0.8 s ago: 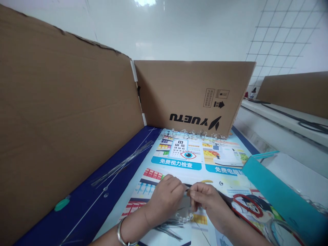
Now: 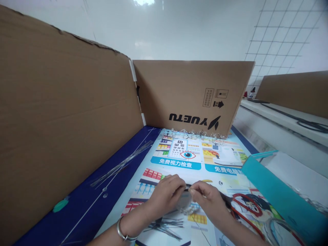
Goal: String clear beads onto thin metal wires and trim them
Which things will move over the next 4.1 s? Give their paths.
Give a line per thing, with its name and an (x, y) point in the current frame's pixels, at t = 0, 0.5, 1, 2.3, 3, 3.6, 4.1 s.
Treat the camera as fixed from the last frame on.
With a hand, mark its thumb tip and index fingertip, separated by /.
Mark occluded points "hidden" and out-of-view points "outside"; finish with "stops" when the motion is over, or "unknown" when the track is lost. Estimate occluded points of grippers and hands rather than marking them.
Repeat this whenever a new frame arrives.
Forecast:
right hand: (192, 191)/(192, 197) (194, 191)/(191, 196) (194, 191)/(189, 191) (195, 191)/(189, 186) (193, 194)/(188, 187) (193, 195)/(187, 190) (200, 192)/(196, 183)

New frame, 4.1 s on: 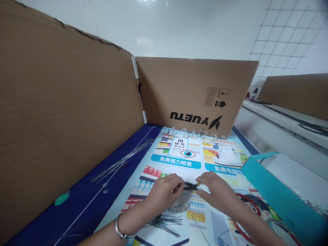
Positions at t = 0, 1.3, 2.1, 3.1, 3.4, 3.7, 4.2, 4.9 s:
wire loop with clear beads: (181, 204) (181, 199) (181, 200) (179, 195) stops
yellow-handled pliers: (198, 187) (202, 188) (200, 189) (193, 176) (193, 177) (192, 179) (193, 179) (195, 182)
left hand: (181, 186)/(183, 186) (181, 183)/(184, 183) (180, 182)/(183, 178) (175, 179)/(180, 178) (176, 180)/(180, 179) (176, 181)/(180, 180) (176, 181)/(181, 182) (178, 182)/(181, 184)
right hand: (199, 191)/(196, 182) (202, 190)/(207, 197) (200, 191)/(205, 199) (203, 177)/(199, 174) (202, 178)/(198, 175) (203, 179)/(199, 178) (203, 180)/(201, 180) (204, 182)/(202, 183)

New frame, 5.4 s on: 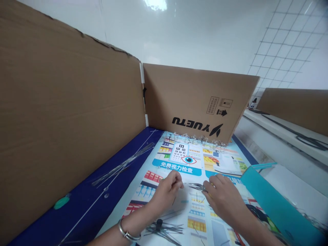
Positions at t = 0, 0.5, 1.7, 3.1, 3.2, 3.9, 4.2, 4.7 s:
wire loop with clear beads: (184, 198) (187, 197) (184, 201) (184, 201) (184, 201) (185, 195) (189, 197) (190, 204)
yellow-handled pliers: (201, 187) (199, 188) (196, 189) (196, 190) (196, 191) (201, 189) (202, 190) (199, 192)
left hand: (180, 183)/(181, 185) (181, 180)/(179, 181) (182, 185)/(181, 185) (179, 191)/(183, 192) (179, 191)/(183, 193) (180, 181)/(180, 183) (182, 182)/(179, 182) (185, 188)/(183, 187)
right hand: (206, 190)/(206, 189) (202, 191)/(201, 184) (205, 194)/(199, 185) (205, 194)/(199, 189) (205, 194)/(200, 189) (205, 191)/(204, 188) stops

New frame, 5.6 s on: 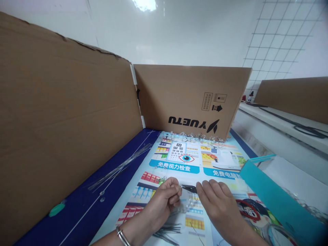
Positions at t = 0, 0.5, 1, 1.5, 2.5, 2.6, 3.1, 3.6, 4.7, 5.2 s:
wire loop with clear beads: (186, 203) (184, 203) (182, 197) (181, 200) (182, 202) (182, 202) (183, 203) (183, 202) (181, 199) (181, 199)
left hand: (180, 190)/(178, 187) (180, 190)/(178, 188) (181, 184)/(180, 190) (178, 188)/(180, 192) (178, 190)/(182, 194) (178, 191)/(182, 195) (178, 191)/(181, 194) (178, 190)/(180, 194) (179, 184)/(178, 190) (179, 185)/(178, 191)

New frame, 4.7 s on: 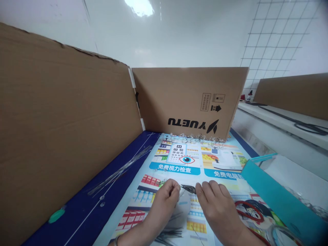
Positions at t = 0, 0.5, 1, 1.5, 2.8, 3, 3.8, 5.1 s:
wire loop with clear beads: (181, 202) (181, 202) (181, 203) (181, 202) (179, 202) (180, 208) (181, 221) (176, 223)
yellow-handled pliers: (194, 190) (195, 190) (195, 191) (196, 191) (198, 191) (198, 192) (199, 195) (199, 197)
left hand: (179, 186)/(178, 193) (179, 187)/(178, 194) (179, 188)/(179, 194) (178, 188)/(179, 193) (177, 180)/(176, 187) (179, 183)/(177, 190) (184, 196)/(182, 199) (185, 200)/(180, 203)
right hand: (203, 194)/(197, 184) (204, 194)/(197, 185) (204, 194)/(198, 187) (204, 193)/(198, 187) (197, 194)/(196, 189) (197, 194)/(196, 188) (201, 196)/(198, 188) (204, 198)/(199, 192)

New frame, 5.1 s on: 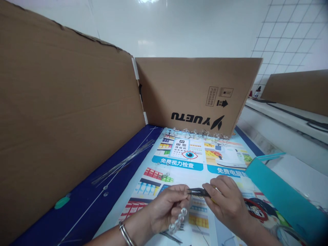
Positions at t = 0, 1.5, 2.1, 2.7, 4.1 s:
wire loop with clear beads: (180, 217) (177, 219) (177, 219) (178, 219) (184, 201)
left hand: (189, 195)/(185, 198) (187, 192)/(185, 195) (187, 194)/(185, 194) (187, 193)/(185, 195) (183, 187)/(183, 192)
right hand: (208, 194)/(204, 188) (205, 196)/(204, 195) (205, 196)/(204, 196) (204, 195)/(204, 197) (208, 191)/(206, 191)

